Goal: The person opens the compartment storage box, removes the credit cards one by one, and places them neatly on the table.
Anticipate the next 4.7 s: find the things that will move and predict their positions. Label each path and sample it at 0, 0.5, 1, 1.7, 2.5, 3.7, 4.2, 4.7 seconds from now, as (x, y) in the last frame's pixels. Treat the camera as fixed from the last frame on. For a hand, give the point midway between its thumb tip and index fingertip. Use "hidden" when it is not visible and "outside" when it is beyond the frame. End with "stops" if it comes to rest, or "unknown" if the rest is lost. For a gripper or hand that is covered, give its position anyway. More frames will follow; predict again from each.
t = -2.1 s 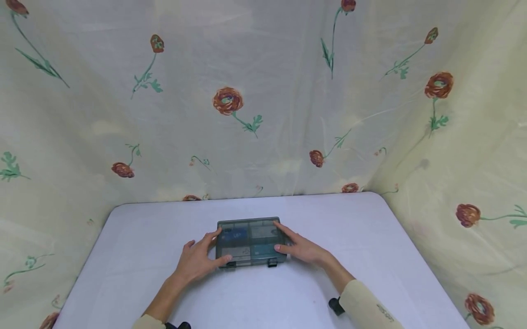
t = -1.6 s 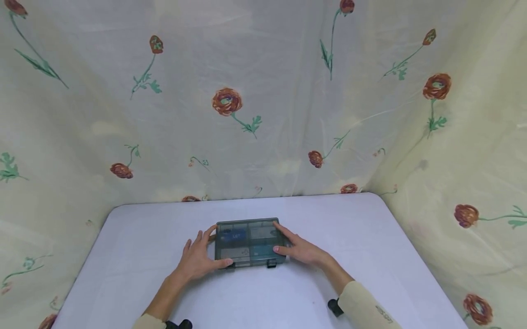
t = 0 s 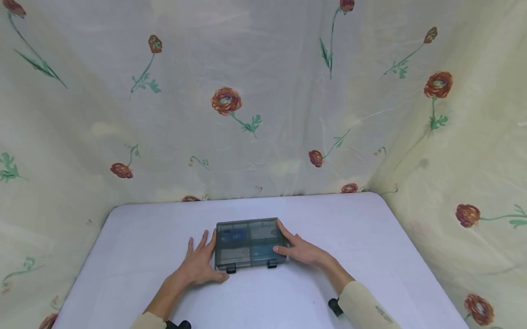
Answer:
left hand: (234, 246) (234, 244) (233, 242) (233, 243) (233, 243) (231, 235) (230, 236) (229, 232)

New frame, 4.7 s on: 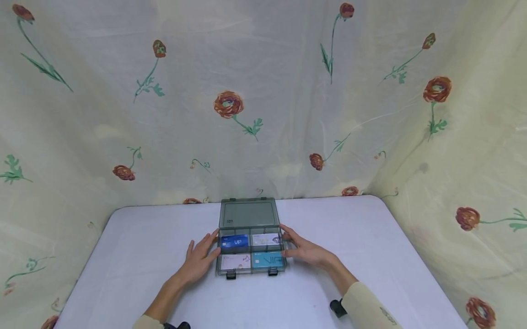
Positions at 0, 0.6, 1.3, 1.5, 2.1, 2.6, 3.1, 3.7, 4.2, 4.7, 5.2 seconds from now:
right hand: (287, 234) (286, 234) (287, 231) (290, 225) (278, 216) (265, 221) (260, 224) (258, 223) (258, 224) (256, 225) (254, 226)

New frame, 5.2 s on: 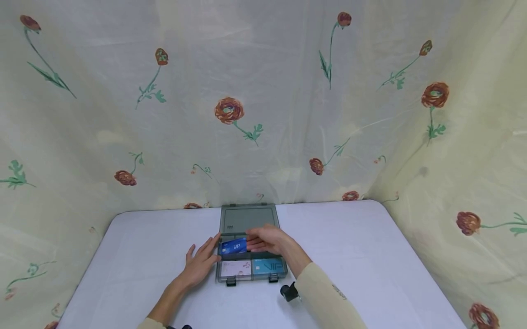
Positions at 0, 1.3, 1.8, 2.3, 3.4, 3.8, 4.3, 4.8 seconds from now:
dark blue VIP card: (235, 247) (239, 244) (245, 242) (252, 251) (273, 297) stops
right hand: (255, 230) (256, 233) (262, 229) (271, 238) (292, 280) stops

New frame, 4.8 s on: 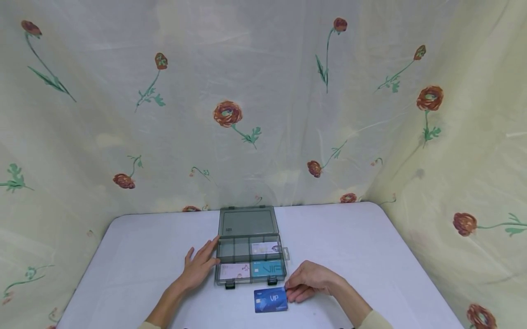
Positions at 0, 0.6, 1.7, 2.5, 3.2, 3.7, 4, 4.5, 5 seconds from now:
left hand: (229, 241) (229, 241) (228, 241) (229, 240) (247, 224) (250, 226) (254, 226) stops
right hand: (291, 280) (293, 275) (284, 239) stops

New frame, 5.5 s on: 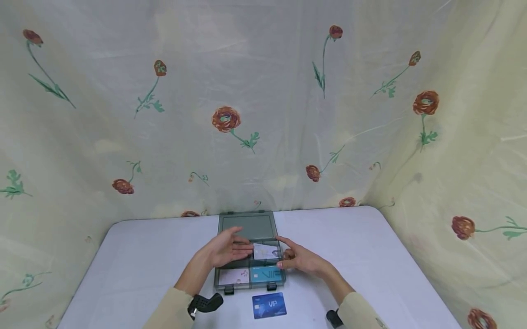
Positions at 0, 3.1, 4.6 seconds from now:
white card with purple pattern: (267, 251) (238, 304) (235, 307)
left hand: (255, 231) (236, 290) unknown

